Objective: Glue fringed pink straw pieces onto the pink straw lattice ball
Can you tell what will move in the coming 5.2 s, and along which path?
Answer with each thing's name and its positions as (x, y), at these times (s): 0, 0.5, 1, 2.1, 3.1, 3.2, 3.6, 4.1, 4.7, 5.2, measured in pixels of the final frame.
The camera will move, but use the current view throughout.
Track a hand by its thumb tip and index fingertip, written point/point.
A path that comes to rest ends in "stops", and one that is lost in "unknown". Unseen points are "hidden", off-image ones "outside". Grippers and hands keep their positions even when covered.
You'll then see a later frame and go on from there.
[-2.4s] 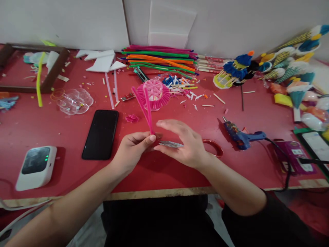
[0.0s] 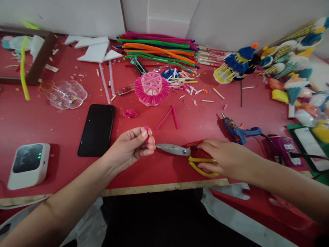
bunch of pink straw pieces: (147, 130) (146, 127) (151, 131) (159, 149) (160, 147) (160, 147) (160, 146) (161, 150) (152, 132) (153, 127)
left hand: (153, 135)/(151, 137) (150, 126)/(148, 130) (158, 133)/(153, 138) (165, 146)/(161, 150) (165, 147)/(161, 152) (166, 148)/(161, 152) (164, 145)/(161, 149) (165, 151)/(164, 153) (160, 142)/(156, 144) (161, 140)/(159, 142)
right hand: (199, 163)/(197, 151) (166, 121)/(167, 125) (167, 130)/(160, 134) (162, 141)/(160, 143) (169, 133)/(165, 142) (169, 134)/(166, 140) (168, 136)/(165, 140) (165, 141)/(166, 144) (159, 153)/(149, 140) (155, 149)/(146, 136)

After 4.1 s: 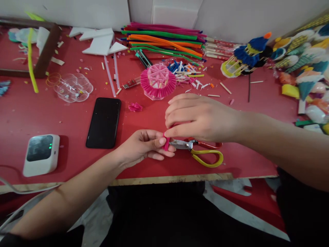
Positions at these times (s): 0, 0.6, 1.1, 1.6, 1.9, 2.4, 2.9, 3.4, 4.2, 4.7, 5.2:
bunch of pink straw pieces: (167, 141) (158, 123) (159, 119) (162, 119) (160, 119) (161, 128) (165, 124) (163, 119) (162, 128) (163, 121) (159, 121)
left hand: (171, 142)/(169, 145) (167, 133)/(162, 136) (167, 132)/(165, 134) (170, 141)/(167, 140) (168, 140)/(165, 137) (166, 155)/(162, 146) (169, 145)/(165, 142) (166, 137)/(162, 140) (169, 146)/(163, 151) (168, 139)/(164, 140) (167, 134)/(166, 136)
right hand: (171, 133)/(171, 136) (165, 144)/(155, 131) (161, 141)/(152, 128) (164, 142)/(155, 133) (161, 142)/(151, 130) (162, 156)/(150, 142) (163, 144)/(152, 131) (161, 139)/(153, 127) (162, 153)/(154, 134) (161, 141)/(155, 134) (165, 139)/(162, 122)

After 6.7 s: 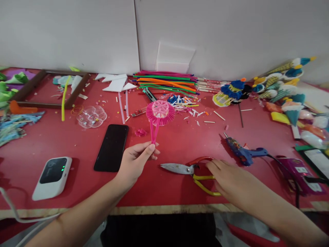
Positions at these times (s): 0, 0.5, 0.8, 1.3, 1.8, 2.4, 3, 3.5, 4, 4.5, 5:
yellow and red handled scissors: (210, 168) (207, 169) (207, 176) (204, 177) (201, 175) (200, 177) (187, 171) stops
bunch of pink straw pieces: (154, 136) (159, 137) (165, 143) (170, 148) (168, 149) (166, 154) (146, 139) (142, 136) (141, 136) (136, 135) (150, 141)
left hand: (156, 147)/(158, 148) (160, 148)/(160, 151) (166, 154)/(164, 156) (171, 159)/(166, 165) (170, 159)/(164, 165) (170, 159)/(166, 162) (152, 142)/(149, 141) (149, 140)/(144, 140) (148, 140)/(145, 141) (143, 137)/(142, 138) (154, 143)/(153, 142)

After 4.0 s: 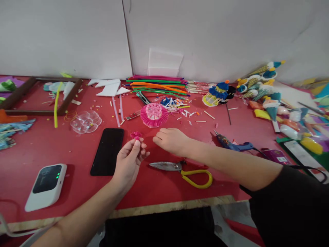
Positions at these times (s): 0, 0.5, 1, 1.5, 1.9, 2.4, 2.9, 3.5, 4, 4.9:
bunch of pink straw pieces: (137, 139) (132, 138) (146, 142) (161, 142) (161, 144) (163, 144) (165, 146) (163, 150) stops
left hand: (144, 142)/(141, 143) (139, 139)/(138, 141) (150, 144)/(148, 143) (159, 146)/(160, 142) (157, 149)/(161, 146) (159, 146)/(161, 146) (159, 148)/(162, 149) (147, 138)/(155, 135) (136, 136)/(141, 136) (139, 133)/(130, 122)
right hand: (158, 142)/(158, 144) (157, 80)/(152, 81) (171, 101)/(165, 101) (167, 146)/(161, 143) (164, 147)/(161, 148) (166, 146)/(164, 143) (170, 148)/(170, 147) (173, 136)/(171, 138) (154, 117)/(159, 123) (152, 126)/(157, 105)

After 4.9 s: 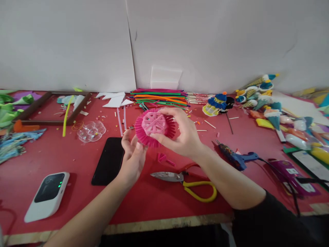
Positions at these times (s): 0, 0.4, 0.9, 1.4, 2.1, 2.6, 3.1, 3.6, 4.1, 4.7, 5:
blue hot glue gun: (234, 157) (234, 157) (234, 157) (234, 157) (234, 157) (237, 155) (242, 132) (214, 116) (202, 131) (198, 159) (194, 163)
pink fringed straw lattice ball: (154, 128) (160, 144) (155, 139) (157, 141) (155, 140) (148, 137) (150, 138) (141, 133) (143, 134) (149, 139) (149, 138)
left hand: (141, 141)/(133, 131) (158, 155)/(149, 135) (151, 147)/(147, 134) (155, 152)/(151, 138) (154, 147)/(148, 135) (136, 147)/(153, 132) (165, 154)/(160, 137) (154, 143)/(148, 138) (157, 145)/(147, 129) (160, 155)/(142, 137) (160, 154)/(138, 132)
right hand: (153, 134)/(158, 115) (162, 166)/(163, 142) (162, 159)/(163, 160) (164, 158)/(162, 161) (161, 161)/(160, 158) (250, 160)/(237, 147) (241, 141)/(240, 129) (202, 133)/(207, 132) (194, 147)/(192, 141) (190, 161)/(186, 155) (189, 166)/(183, 158)

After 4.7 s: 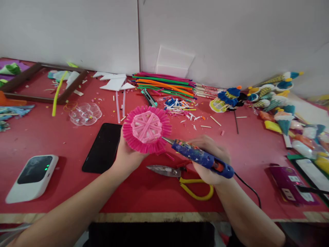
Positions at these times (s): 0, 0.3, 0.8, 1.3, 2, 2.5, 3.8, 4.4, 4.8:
blue hot glue gun: (202, 157) (197, 162) (199, 160) (199, 159) (200, 157) (200, 152) (199, 152) (198, 149) (214, 122)
pink fringed straw lattice ball: (147, 129) (147, 128) (148, 128) (148, 128) (149, 128) (148, 127) (147, 126) (148, 127) (136, 120)
left hand: (158, 148)/(140, 126) (158, 147)/(136, 120) (160, 149)/(137, 120) (158, 147)/(137, 120) (158, 147)/(136, 121) (160, 149)/(140, 120) (157, 145)/(139, 121) (156, 145)/(138, 121) (152, 135)/(131, 117)
right hand: (190, 158)/(187, 152) (189, 163)/(184, 154) (193, 162)/(189, 155) (194, 160)/(193, 156) (195, 158)/(195, 157) (195, 155)/(197, 159) (195, 156)/(195, 157) (197, 154)/(196, 155) (203, 134)/(204, 136)

